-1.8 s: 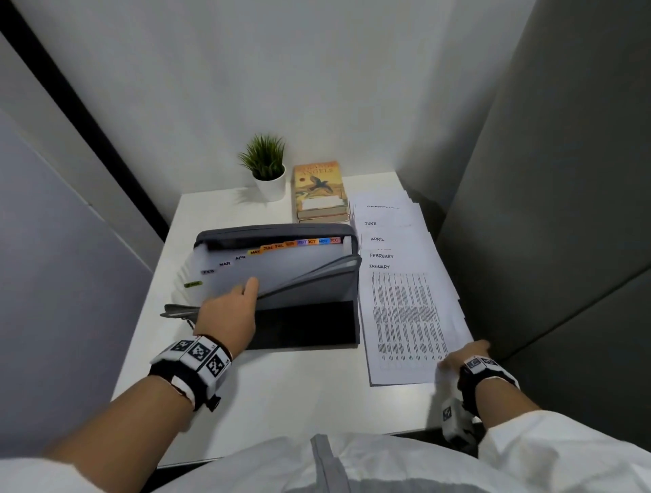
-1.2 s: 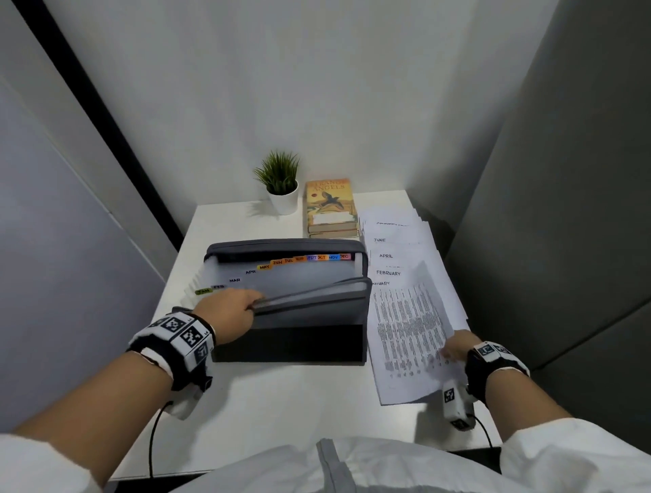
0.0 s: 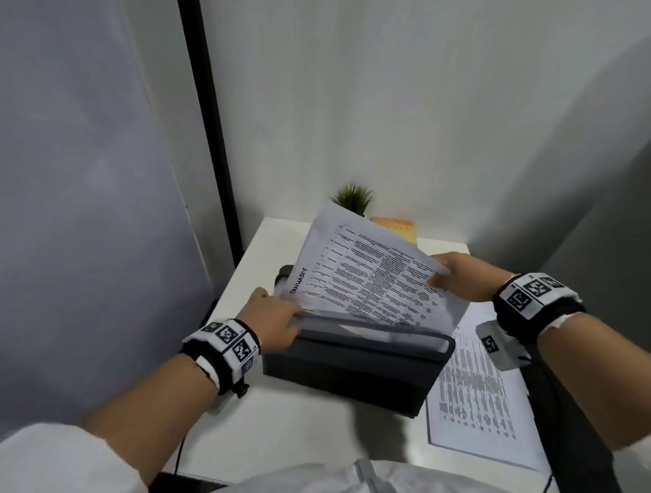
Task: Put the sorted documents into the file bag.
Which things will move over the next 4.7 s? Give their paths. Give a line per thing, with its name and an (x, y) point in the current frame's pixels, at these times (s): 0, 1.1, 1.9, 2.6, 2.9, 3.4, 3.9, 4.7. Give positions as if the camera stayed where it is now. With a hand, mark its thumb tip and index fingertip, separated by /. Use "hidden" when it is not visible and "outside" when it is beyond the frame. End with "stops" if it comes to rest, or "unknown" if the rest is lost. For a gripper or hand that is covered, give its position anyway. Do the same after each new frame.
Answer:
gray accordion file bag: (358, 351) (351, 339) (363, 340) (373, 340) (372, 340) (374, 340) (374, 340) (379, 352)
printed February sheet: (476, 386) (476, 386) (476, 386) (476, 386) (476, 386) (484, 385) (479, 348) (361, 262)
left hand: (296, 317)/(295, 320) (286, 312)/(293, 309) (341, 331)/(340, 327) (354, 333)/(355, 329) (353, 333)/(354, 330) (354, 333)/(356, 330) (361, 340)/(358, 335) (354, 344)/(346, 333)
right hand: (429, 281)/(423, 280) (378, 320)/(377, 324) (401, 311)/(389, 324) (519, 435)/(538, 445) (520, 429)/(541, 440) (518, 424)/(519, 431) (518, 356)/(522, 353) (430, 276)/(430, 276)

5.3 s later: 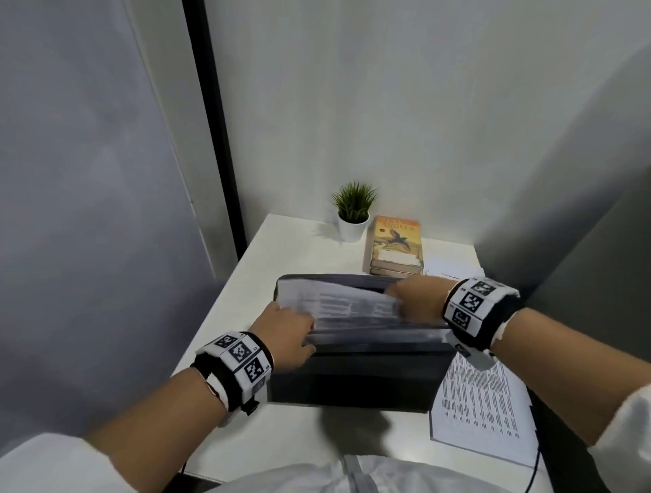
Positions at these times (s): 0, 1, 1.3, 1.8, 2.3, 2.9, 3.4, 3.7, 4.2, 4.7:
gray accordion file bag: (356, 349) (357, 345) (363, 343) (363, 344) (365, 343) (369, 346) (373, 358) (369, 363) (369, 351) (364, 349)
printed March sheet: (480, 394) (480, 394) (480, 394) (480, 394) (494, 383) (536, 253) (379, 259) (390, 302) hidden hidden
left hand: (317, 342)/(307, 332) (345, 348)/(346, 324) (345, 335)/(340, 329) (342, 336)/(339, 335) (344, 339)/(341, 339) (353, 345)/(348, 344) (355, 355)/(347, 349) (337, 358)/(333, 329) (332, 355)/(329, 332) (349, 354)/(353, 317)
right hand: (400, 305)/(396, 310) (387, 304)/(395, 326) (506, 357)/(510, 364) (518, 435)/(523, 439) (507, 407)/(500, 404) (547, 293)/(546, 287) (428, 274)/(432, 276) (430, 281)/(427, 283) (404, 322)/(403, 324) (394, 329)/(410, 341)

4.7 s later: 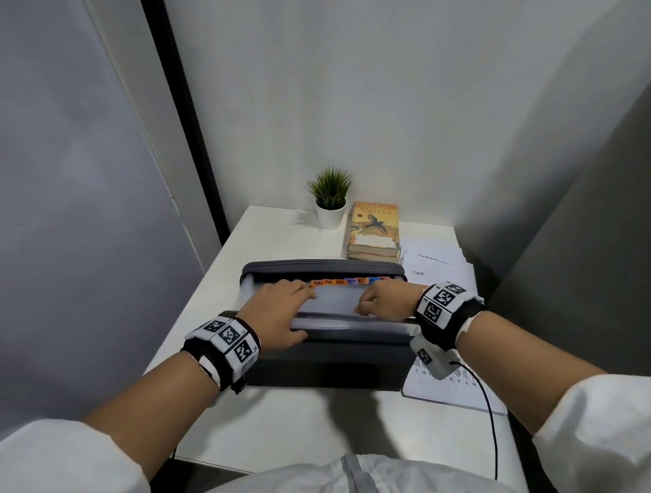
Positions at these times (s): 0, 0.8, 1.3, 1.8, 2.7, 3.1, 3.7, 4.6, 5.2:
gray accordion file bag: (325, 327) (327, 325) (326, 326) (329, 326) (329, 339) (322, 335) (330, 309) (329, 293) (332, 291)
printed April sheet: (453, 368) (453, 368) (473, 338) (467, 334) (279, 229) (267, 277) hidden hidden hidden
left hand: (309, 332)/(314, 297) (313, 323)/(311, 313) (312, 326)/(308, 316) (315, 331)/(312, 322) (315, 336)/(310, 320) (282, 330)/(283, 310) (279, 302)/(283, 301) (311, 289)/(314, 270) (313, 284)/(318, 265)
right hand: (354, 306)/(372, 317) (496, 386)/(498, 392) (480, 374)/(491, 382) (474, 361)/(480, 356) (370, 252)/(366, 251) (373, 273)/(373, 275) (365, 283)/(368, 289) (451, 266)/(444, 271) (479, 360)/(488, 372)

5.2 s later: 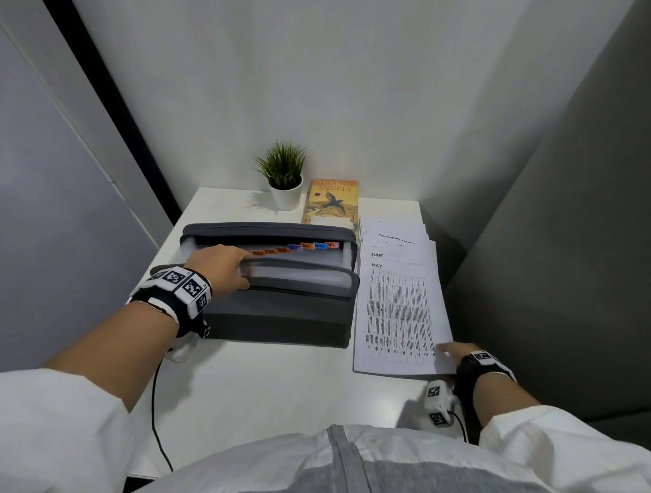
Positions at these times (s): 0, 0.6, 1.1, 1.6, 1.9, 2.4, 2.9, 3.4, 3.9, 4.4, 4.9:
printed May sheet: (401, 315) (400, 287) (258, 145) (262, 228) (259, 261) hidden hidden hidden hidden hidden hidden
printed June sheet: (399, 257) (399, 257) (399, 257) (399, 257) (399, 257) (399, 257) (399, 257) (399, 257) (402, 303) (427, 204) (274, 173)
left hand: (249, 280)/(257, 259) (248, 287)/(251, 272) (247, 292)/(251, 277) (231, 287)/(224, 267) (230, 286)/(221, 270) (227, 286)/(223, 267) (254, 280)/(259, 260) (259, 274)/(264, 253) (257, 276)/(259, 260) (258, 281)/(251, 269) (256, 285)/(248, 276)
right hand: (433, 346)/(443, 356) (433, 292)/(437, 292) (328, 188)/(326, 180) (326, 213)/(311, 211) (301, 253)/(305, 252) (305, 255)/(303, 255) (323, 228)/(323, 238) (446, 346)/(451, 356) (425, 332)/(428, 338) (455, 232)/(456, 229) (328, 200)/(322, 194)

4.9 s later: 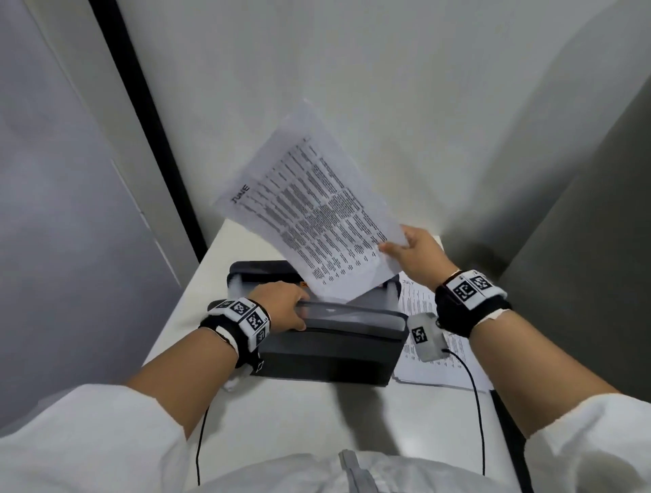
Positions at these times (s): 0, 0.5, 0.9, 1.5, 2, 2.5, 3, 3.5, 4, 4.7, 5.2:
printed June sheet: (313, 211) (320, 280) (311, 299) hidden hidden hidden hidden hidden hidden hidden hidden
printed July sheet: (432, 341) (432, 341) (432, 341) (432, 341) (432, 341) (432, 341) (432, 341) (448, 317) (447, 183) (319, 271) (292, 294)
left hand: (305, 324)/(297, 314) (292, 327)/(276, 306) (285, 329)/(273, 309) (282, 336)/(275, 310) (288, 334)/(286, 307) (308, 319)/(303, 307) (306, 315)/(301, 306) (306, 316)/(297, 306) (311, 320)/(299, 313) (312, 331)/(307, 305) (297, 330)/(288, 308)
right hand: (380, 242)/(374, 237) (378, 255)/(368, 249) (354, 292)/(350, 298) (356, 300)/(344, 303) (345, 303)/(340, 312) (462, 315)/(458, 319) (474, 369)/(477, 380) (456, 356)/(458, 354) (463, 237)/(464, 225) (388, 253)/(378, 257) (350, 291)/(347, 298)

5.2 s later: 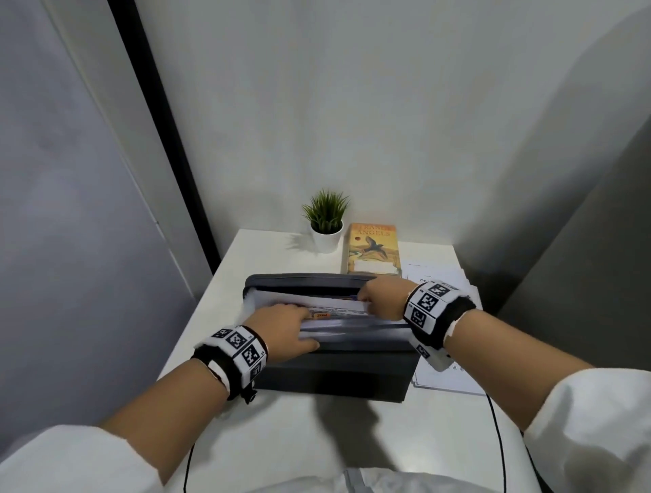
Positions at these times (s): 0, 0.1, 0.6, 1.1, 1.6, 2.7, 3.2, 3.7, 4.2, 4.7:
gray accordion file bag: (332, 338) (332, 340) (330, 341) (331, 340) (332, 337) (334, 333) (335, 329) (335, 330) (337, 333) (339, 352)
printed July sheet: (320, 306) (324, 307) (325, 318) hidden hidden hidden hidden hidden hidden hidden
printed August sheet: (446, 351) (446, 351) (446, 351) (446, 351) (446, 351) (446, 351) (446, 351) (454, 330) (465, 200) (340, 276)
left hand: (320, 341)/(309, 318) (318, 342)/(309, 319) (317, 350)/(309, 333) (317, 343)/(315, 324) (319, 340)/(314, 316) (342, 331)/(340, 317) (344, 323)/(344, 302) (344, 331)/(337, 320) (351, 339)/(338, 330) (349, 350)/(340, 331)
right hand: (371, 301)/(367, 308) (370, 305)/(369, 312) (346, 316)/(348, 314) (369, 314)/(371, 312) (374, 313)/(363, 303) (457, 308)/(449, 307) (495, 376)/(499, 385) (469, 368)/(471, 372) (486, 251)/(485, 240) (404, 264)/(401, 271)

